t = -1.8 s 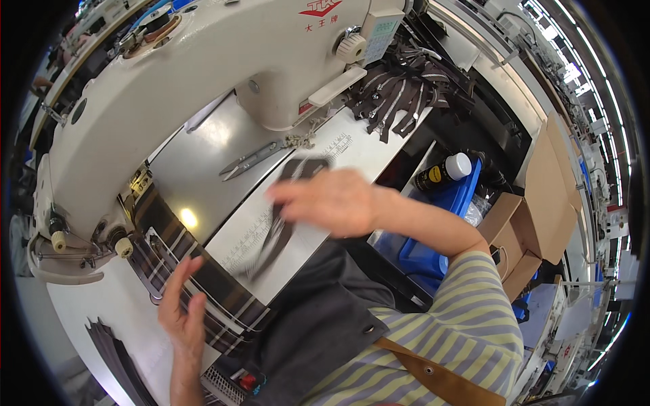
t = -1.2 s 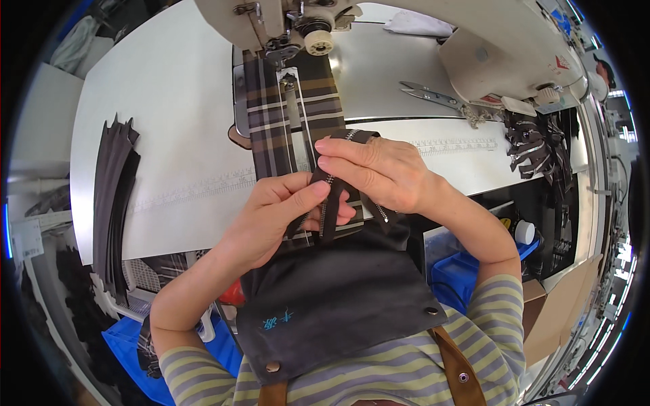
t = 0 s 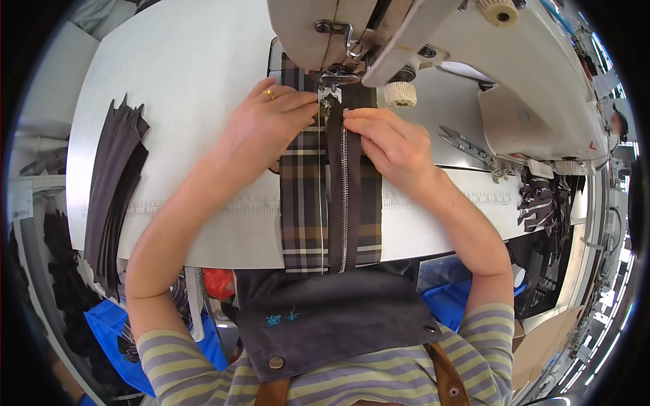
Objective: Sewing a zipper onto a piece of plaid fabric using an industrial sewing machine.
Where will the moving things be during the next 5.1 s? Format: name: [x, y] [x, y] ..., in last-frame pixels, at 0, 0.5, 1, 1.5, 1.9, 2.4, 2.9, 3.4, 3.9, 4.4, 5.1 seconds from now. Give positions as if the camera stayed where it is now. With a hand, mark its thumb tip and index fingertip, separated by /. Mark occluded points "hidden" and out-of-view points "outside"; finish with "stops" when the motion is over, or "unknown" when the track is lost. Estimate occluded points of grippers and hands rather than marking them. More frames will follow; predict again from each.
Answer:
plaid fabric panel: [313, 183] [310, 181] [310, 184] [310, 184] [310, 183] [328, 171] [321, 167] [312, 171] [311, 174] [310, 179] [358, 195]
black fabric strip: hidden hidden hidden hidden hidden hidden [110, 191] [104, 171] [142, 173] [240, 242] [291, 198]
left hand: [303, 123]/[313, 106] [305, 121]/[312, 111] [309, 126]/[316, 113] [309, 127]/[317, 115] [308, 126]/[316, 113] [260, 182]/[267, 156] [129, 137]/[124, 128] [111, 130]/[122, 145] [154, 171]/[154, 169] [209, 262]/[256, 241] [285, 131]/[312, 105]
right hand: [359, 134]/[350, 124] [344, 133]/[337, 120] [350, 134]/[340, 120] [349, 129]/[339, 117] [349, 128]/[339, 116] [353, 128]/[347, 113] [348, 129]/[346, 116] [342, 129]/[339, 111] [340, 129]/[340, 114] [337, 131]/[339, 116] [338, 134]/[334, 117]

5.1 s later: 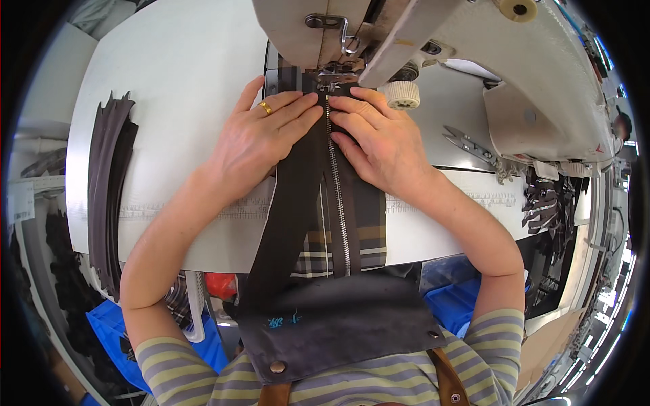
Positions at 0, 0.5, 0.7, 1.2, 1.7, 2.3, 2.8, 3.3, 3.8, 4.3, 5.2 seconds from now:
plaid fabric panel: [361, 198] [365, 203] [366, 205] [366, 203] [366, 204] [366, 204] [365, 185] stops
left hand: [285, 133]/[312, 106] [289, 134]/[320, 112] [287, 131]/[317, 112] [287, 131]/[315, 111] [296, 139]/[326, 109] [278, 141]/[325, 110] [286, 141]/[325, 106] [283, 139]/[326, 104] [294, 139]/[327, 105] [306, 148]/[323, 105] [306, 149]/[324, 109]
right hand: [340, 136]/[336, 118] [338, 141]/[338, 120] [337, 143]/[340, 122] [339, 139]/[336, 118] [337, 142]/[342, 123] [337, 135]/[334, 103] [603, 143]/[613, 136] [613, 172]/[611, 165] [372, 124]/[350, 101] [369, 105]/[358, 92] [372, 105]/[381, 104]

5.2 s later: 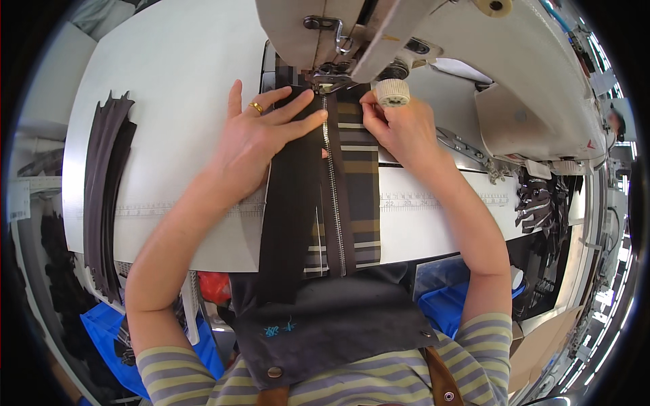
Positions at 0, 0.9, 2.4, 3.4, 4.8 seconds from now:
dark zipper with metal teeth: [333, 185] [333, 184] [342, 193] [337, 208] [331, 185]
plaid fabric panel: [361, 185] [360, 194] [362, 185] [361, 201] [360, 174]
black fabric strip: [291, 195] [298, 192] [298, 197] [299, 202] [304, 191]
left hand: [300, 150]/[318, 111] [274, 134]/[320, 117] [292, 263]/[306, 244] [284, 267]/[307, 242] [268, 270]/[301, 254]
right hand: [364, 107]/[373, 106] [351, 138]/[332, 115] [331, 274]/[324, 258] [348, 286]/[344, 287] [341, 275]/[325, 254]

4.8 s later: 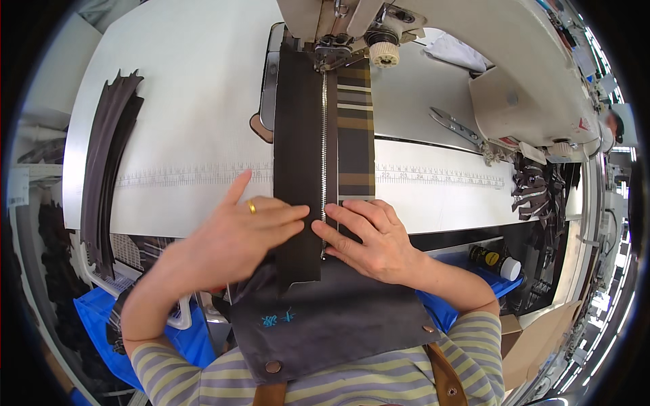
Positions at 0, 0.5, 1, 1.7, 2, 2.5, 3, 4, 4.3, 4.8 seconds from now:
dark zipper with metal teeth: [325, 157] [324, 151] [325, 141] [323, 104] [322, 89] [322, 83] [324, 77] hidden hidden hidden
plaid fabric panel: [353, 147] [352, 143] [354, 137] [349, 114] [319, 177] [316, 158] [318, 139] [320, 140] [313, 140] [314, 140]
black fabric strip: [299, 162] [298, 163] [300, 162] [300, 117] [298, 95] [294, 73] [289, 53] stops
left hand: [262, 241]/[295, 225] [304, 137]/[310, 95] [301, 134]/[315, 94] [307, 133]/[311, 91] [301, 122]/[310, 85] [298, 120]/[311, 101] [303, 88]/[313, 78] [302, 90]/[313, 79] [302, 91]/[309, 78] [302, 87]/[307, 79]
right hand: [335, 250]/[318, 224] [334, 249]/[317, 231] [332, 241]/[318, 208] [332, 186]/[320, 154] [331, 154]/[320, 126] [333, 133]/[319, 113] [335, 107]/[322, 88] [335, 69]/[330, 73] [335, 91]/[333, 82] [322, 93]/[322, 79]

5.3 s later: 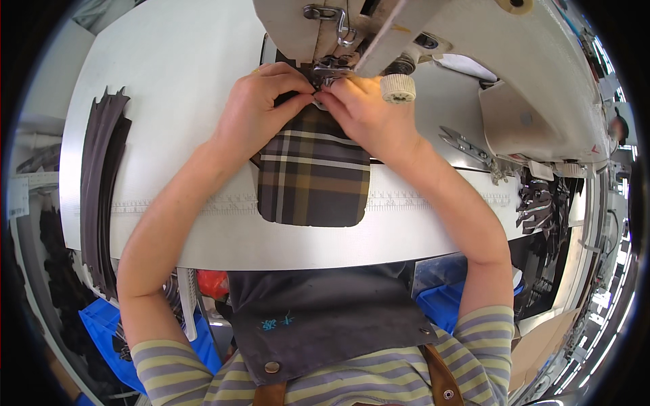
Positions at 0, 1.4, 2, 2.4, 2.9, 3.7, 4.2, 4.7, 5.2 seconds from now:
plaid fabric panel: [314, 164] [294, 177] [289, 179] [314, 162] [312, 165] [313, 156] [312, 153] [312, 155] [310, 141]
black fabric strip: [287, 96] [278, 86] [278, 90] [286, 68] [287, 69] [286, 62] [283, 63] [284, 65] [293, 76]
left hand: [305, 100]/[307, 89] [304, 89]/[300, 88] [303, 95]/[301, 93] [301, 108]/[309, 98] [286, 108]/[306, 101] [290, 98]/[309, 94] [288, 97]/[307, 93] [283, 100]/[304, 95] [296, 17]/outside
right hand: [322, 96]/[328, 88] [287, 210]/[275, 137] [284, 208]/[273, 136] [342, 104]/[329, 86] [347, 125]/[319, 105] [350, 116]/[324, 98] [348, 111]/[325, 97] [347, 111]/[324, 98] [349, 101]/[331, 90]

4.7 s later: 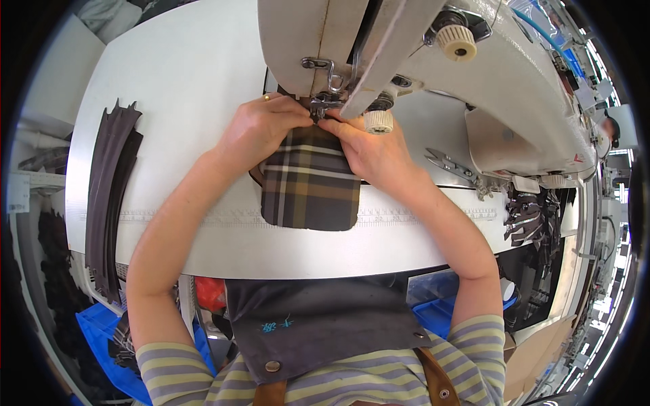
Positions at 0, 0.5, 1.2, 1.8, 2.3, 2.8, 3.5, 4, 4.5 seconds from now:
dark zipper with metal teeth: hidden hidden [134, 138] [323, 227] [351, 239] [334, 222] [330, 221] [326, 208] [326, 208]
plaid fabric panel: [311, 175] [309, 161] [187, 104] [307, 187] [322, 227] [304, 209] [299, 199] stops
black fabric strip: [287, 91] [295, 99] [147, 163] [356, 225] [375, 231] [358, 219] [353, 230] [349, 217] [349, 217]
left hand: [286, 123]/[305, 119] [299, 44]/[279, 24] [91, 178]/[105, 159] [329, 284]/[348, 226] [337, 184]/[341, 139] [314, 167]/[300, 112] [295, 142]/[292, 95] [302, 139]/[311, 112] [304, 144]/[311, 120]
right hand: [343, 134]/[323, 123] [345, 125]/[329, 116] [294, 172]/[283, 135] [348, 131]/[364, 99] [350, 136]/[371, 97] [341, 115]/[351, 99] [341, 182]/[338, 170] [336, 161]/[329, 145] [337, 163]/[333, 143]

